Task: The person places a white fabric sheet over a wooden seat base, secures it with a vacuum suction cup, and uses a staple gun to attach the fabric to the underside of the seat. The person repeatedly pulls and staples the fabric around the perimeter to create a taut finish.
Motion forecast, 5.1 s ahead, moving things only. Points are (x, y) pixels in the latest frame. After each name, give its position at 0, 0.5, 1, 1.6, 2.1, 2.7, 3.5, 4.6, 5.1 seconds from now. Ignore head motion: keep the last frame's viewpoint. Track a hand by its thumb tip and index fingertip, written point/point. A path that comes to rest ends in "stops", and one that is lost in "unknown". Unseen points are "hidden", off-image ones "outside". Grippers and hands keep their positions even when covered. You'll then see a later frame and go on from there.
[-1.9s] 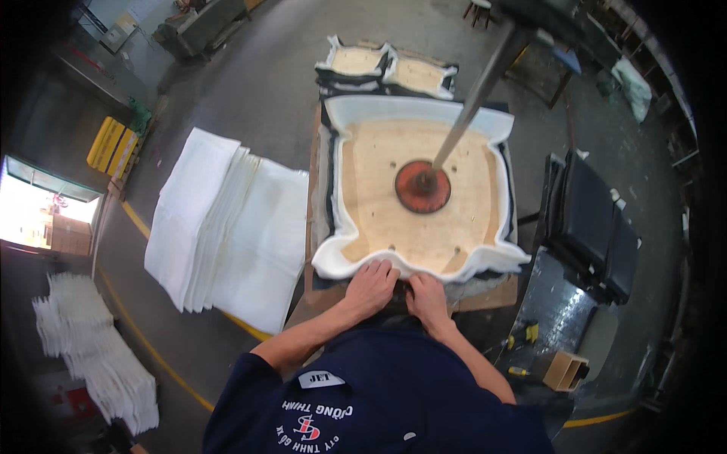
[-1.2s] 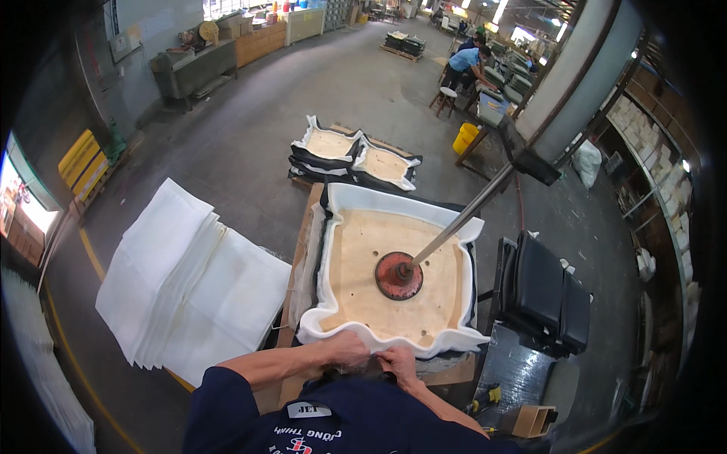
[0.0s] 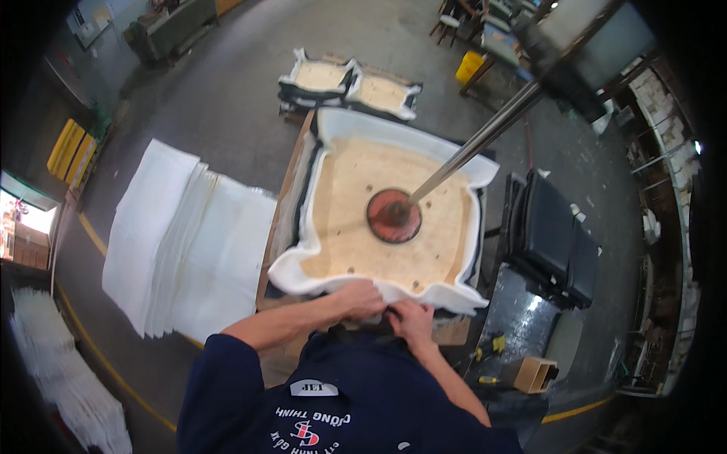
wooden seat base with white padding and black cover: (390, 217) (389, 218) (388, 220) (391, 220) (394, 221) (388, 218) (400, 219) (397, 218) (404, 228)
left hand: (374, 310)/(369, 306) (370, 314)/(367, 307) (380, 321)/(380, 308) (379, 318)/(373, 312) (354, 319)/(357, 311) (342, 308)/(338, 297) (364, 324)/(375, 296) (381, 310)/(378, 302) (404, 312)/(405, 295)
right hand: (389, 315)/(390, 307) (381, 316)/(382, 311) (405, 327)/(405, 316) (400, 320)/(401, 321) (415, 319)/(415, 315) (366, 320)/(369, 308) (446, 306)/(446, 300) (480, 344)/(493, 352) (486, 357)/(493, 356)

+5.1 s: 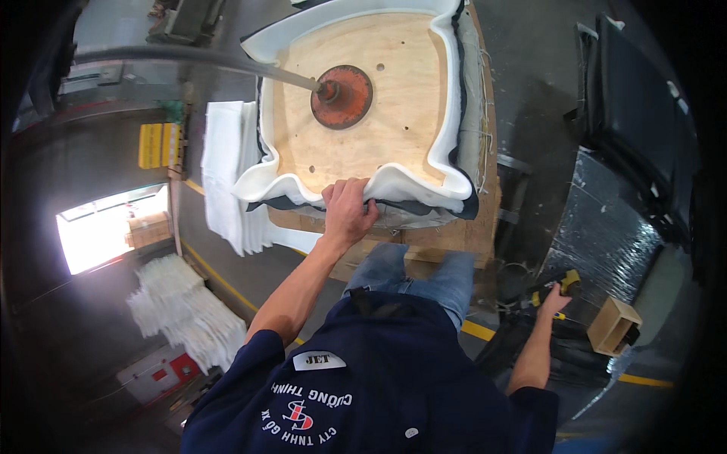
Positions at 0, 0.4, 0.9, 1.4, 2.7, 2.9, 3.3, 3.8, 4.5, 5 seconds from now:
wooden seat base with white padding and black cover: (348, 104) (351, 98) (352, 99) (348, 98) (332, 101) (332, 101) (329, 103) (334, 101) (341, 103) (347, 103)
yellow and black staple gun: (565, 284) (540, 285) (444, 210) (432, 178) (397, 239) (391, 238) (389, 238) (379, 235) (370, 225) (370, 214)
left hand: (373, 203)/(366, 182) (402, 198)/(396, 183) (410, 186)/(395, 173) (409, 171)/(401, 155) (343, 202)/(336, 176) (347, 205)/(339, 179) (349, 220)/(348, 212) (352, 206)/(343, 192) (358, 196)/(353, 179) (364, 192)/(356, 179)
right hand: (556, 282)/(567, 283) (524, 285)/(534, 276) (433, 231)/(439, 186) (420, 196)/(427, 172) (379, 246)/(402, 218) (376, 241)/(401, 214) (378, 240)/(404, 212) (377, 237)/(398, 210) (356, 233)/(367, 215) (354, 224)/(362, 213)

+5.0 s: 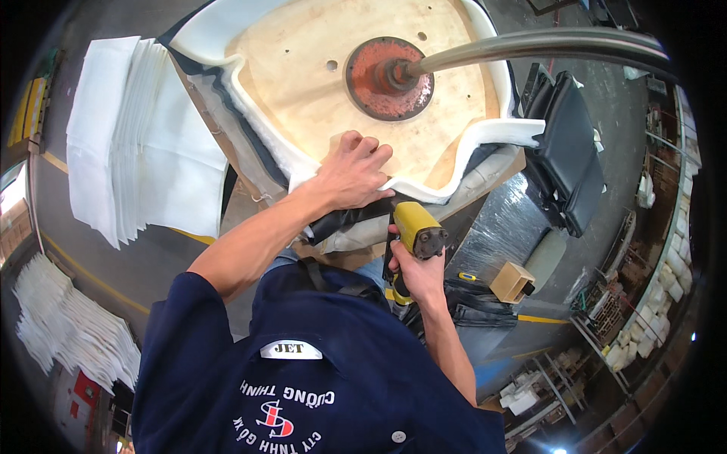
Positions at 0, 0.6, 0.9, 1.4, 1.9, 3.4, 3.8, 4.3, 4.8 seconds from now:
wooden seat base with white padding and black cover: (381, 86) (382, 83) (391, 83) (403, 82) (391, 80) (384, 83) stops
yellow and black staple gun: (417, 234) (417, 217) (469, 233) (479, 212) (485, 200) (475, 186) (481, 195) (471, 193) (473, 196)
left hand: (386, 201)/(374, 182) (385, 188)/(371, 176) (368, 177)/(364, 147) (434, 194)/(411, 159) (443, 180)/(426, 172) (443, 165)/(427, 161) (437, 185)/(420, 165) (437, 178)/(423, 171) (439, 174)/(421, 172)
right hand: (395, 243)/(395, 228) (397, 225)/(398, 224) (450, 238)/(450, 226) (461, 218)/(462, 206) (468, 210)/(465, 198) (461, 203)/(458, 195) (467, 208)/(464, 188) (457, 209)/(459, 172) (457, 211)/(459, 177)

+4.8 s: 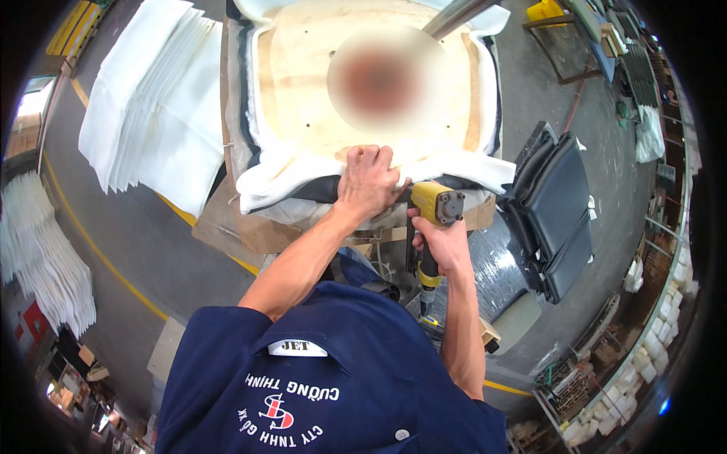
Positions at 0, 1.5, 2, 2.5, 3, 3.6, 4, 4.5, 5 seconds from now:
left hand: (406, 182)/(389, 177) (405, 183)/(390, 177) (405, 176)/(389, 170) (405, 175)/(390, 171) (396, 191)/(385, 169) (397, 179)/(385, 172) (397, 189)/(387, 161) (396, 184)/(383, 169) (395, 178)/(385, 167)

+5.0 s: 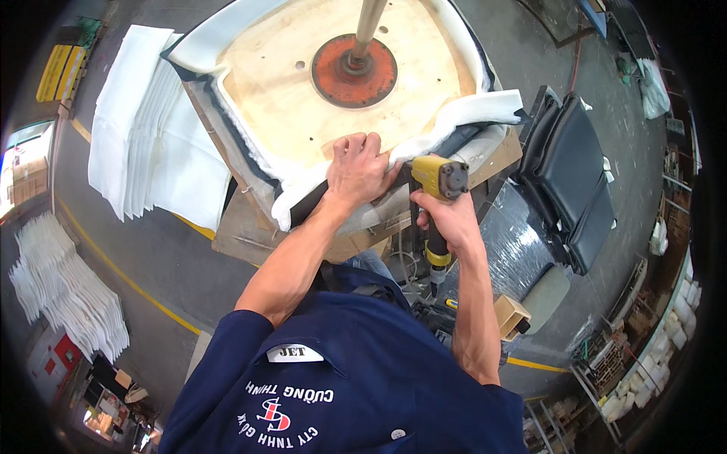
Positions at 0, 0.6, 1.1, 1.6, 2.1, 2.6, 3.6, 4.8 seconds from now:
yellow and black staple gun: (438, 183) (434, 187) (434, 195) (421, 181) (432, 196) (422, 193) (417, 187) (411, 196)
left hand: (395, 169)/(384, 160) (401, 170)/(388, 161) (390, 173)/(377, 163) (390, 169)/(382, 159) (390, 173)/(383, 158) (389, 173)/(383, 160) (389, 180)/(385, 132) (379, 183)/(386, 134)
right hand: (417, 199)/(424, 165) (418, 207)/(427, 168) (415, 210)/(427, 168) (409, 198)/(416, 160) (411, 211)/(424, 168) (405, 209)/(414, 168) (395, 201)/(407, 171) (389, 211)/(404, 171)

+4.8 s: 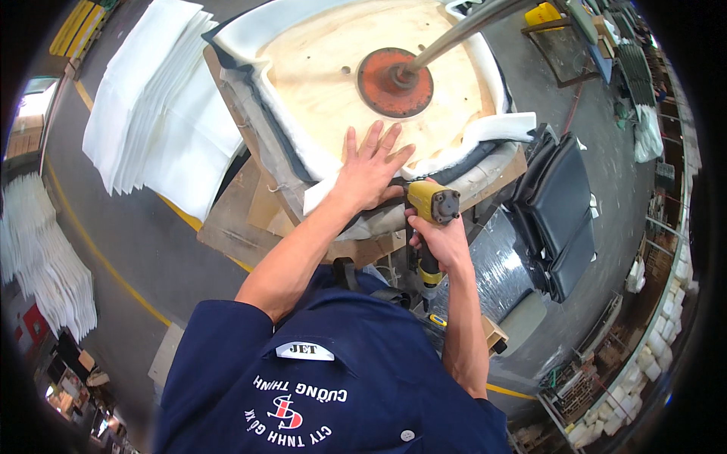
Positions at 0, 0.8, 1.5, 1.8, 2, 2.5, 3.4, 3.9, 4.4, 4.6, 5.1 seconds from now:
wooden seat base with white padding and black cover: (390, 89) (391, 87) (394, 101) (387, 100) (385, 99) (381, 100) stops
yellow and black staple gun: (431, 207) (427, 312) (414, 302) (411, 279) (413, 256) (422, 242) (431, 203) (417, 226) (407, 230) (406, 231) (408, 222)
left hand: (397, 192)/(412, 147) (399, 176)/(407, 140) (381, 182)/(378, 161) (379, 205)/(382, 187) (385, 202)/(384, 185) (392, 198)/(381, 180) (396, 180)/(398, 159) (371, 210)/(359, 194) (374, 207)/(368, 198) stops
right hand: (411, 217)/(425, 183) (410, 311)/(440, 292) (397, 299)/(426, 289) (392, 279)/(423, 259) (394, 260)/(426, 234) (401, 247)/(425, 215) (411, 214)/(421, 195) (400, 232)/(423, 203) (388, 242)/(406, 204) stops

